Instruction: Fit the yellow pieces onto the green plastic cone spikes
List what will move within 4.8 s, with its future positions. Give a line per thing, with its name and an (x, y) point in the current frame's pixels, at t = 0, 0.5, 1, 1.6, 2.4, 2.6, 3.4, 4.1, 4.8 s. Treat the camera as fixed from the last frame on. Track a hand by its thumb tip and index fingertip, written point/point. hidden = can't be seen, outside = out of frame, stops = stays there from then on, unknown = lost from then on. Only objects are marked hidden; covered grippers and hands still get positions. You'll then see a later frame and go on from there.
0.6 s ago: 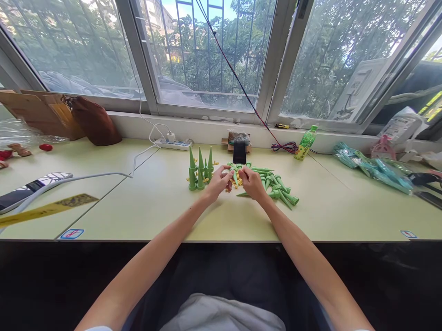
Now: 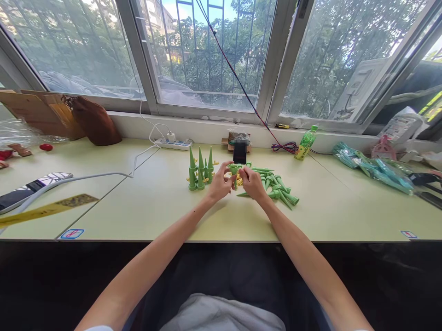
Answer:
left hand: (240, 177)/(235, 164) (229, 163)/(230, 175) (228, 166)/(231, 175) (235, 168)/(234, 172) (240, 174)/(238, 167) (241, 175)/(237, 165) (239, 171)/(239, 174) (242, 178)/(233, 167) (245, 181)/(235, 174)

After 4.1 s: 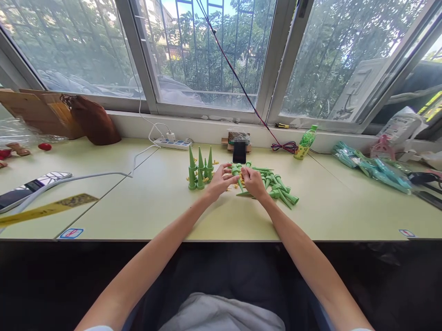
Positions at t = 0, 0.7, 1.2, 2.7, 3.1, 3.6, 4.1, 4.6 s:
green plastic cone spike: (239, 178) (239, 176) (238, 171) (238, 169) (238, 170) (236, 171) (240, 178) (238, 174)
left hand: (242, 178)/(233, 166) (245, 180)/(235, 174) (243, 177)/(237, 167) (241, 178)/(239, 165) (239, 175)/(239, 167) (235, 166)/(232, 187) (244, 175)/(237, 184) (243, 179)/(237, 181)

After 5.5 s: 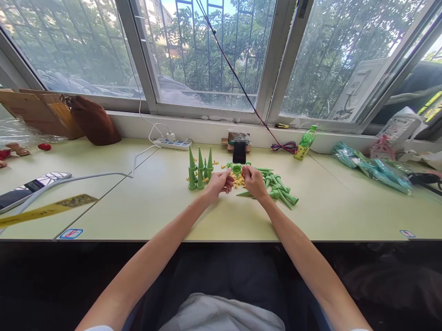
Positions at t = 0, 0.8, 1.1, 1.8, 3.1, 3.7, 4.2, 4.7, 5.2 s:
left hand: (234, 167)/(234, 181) (242, 174)/(236, 181) (243, 178)/(239, 178) (237, 169)/(235, 180) (242, 178)/(234, 177) (237, 178)/(237, 175) (236, 169)/(236, 181) (239, 170)/(236, 183) (243, 180)/(235, 184)

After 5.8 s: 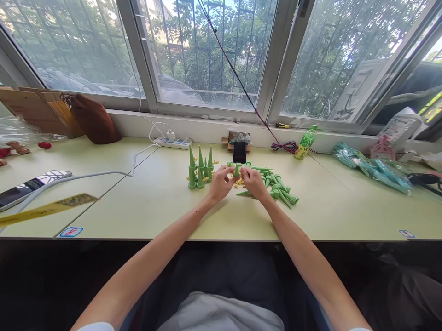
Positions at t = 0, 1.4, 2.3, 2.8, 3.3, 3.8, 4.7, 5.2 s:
green plastic cone spike: (237, 171) (238, 177) (237, 173) (238, 176) (237, 171) (238, 172) (240, 182) (238, 173)
left hand: (241, 176)/(238, 173) (244, 180)/(233, 183) (234, 176)/(235, 172) (241, 170)/(237, 181) (241, 181)/(236, 182) (239, 177)/(238, 172) (242, 177)/(234, 181) (238, 179)/(237, 177)

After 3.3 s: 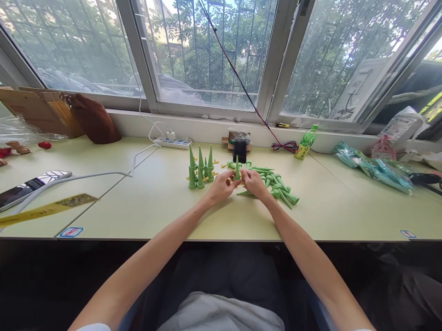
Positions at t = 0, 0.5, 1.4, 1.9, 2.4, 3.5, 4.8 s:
green plastic cone spike: (238, 171) (238, 171) (240, 182) (239, 173) (237, 172) (239, 182) (241, 184)
left hand: (242, 181)/(237, 182) (240, 177)/(239, 172) (243, 176)/(235, 181) (239, 178)/(237, 176) (238, 178)/(237, 177) (240, 176)/(232, 179) (243, 178)/(234, 179)

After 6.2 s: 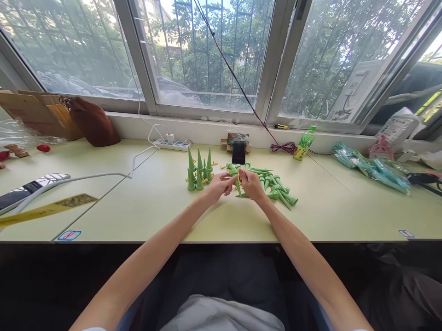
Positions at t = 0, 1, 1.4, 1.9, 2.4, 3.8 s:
green plastic cone spike: (238, 184) (229, 183) stops
left hand: (241, 177)/(234, 180) (236, 175)/(234, 180) (236, 176)/(234, 180) (236, 176)/(233, 180) (236, 175)/(234, 180) (237, 171)/(231, 168)

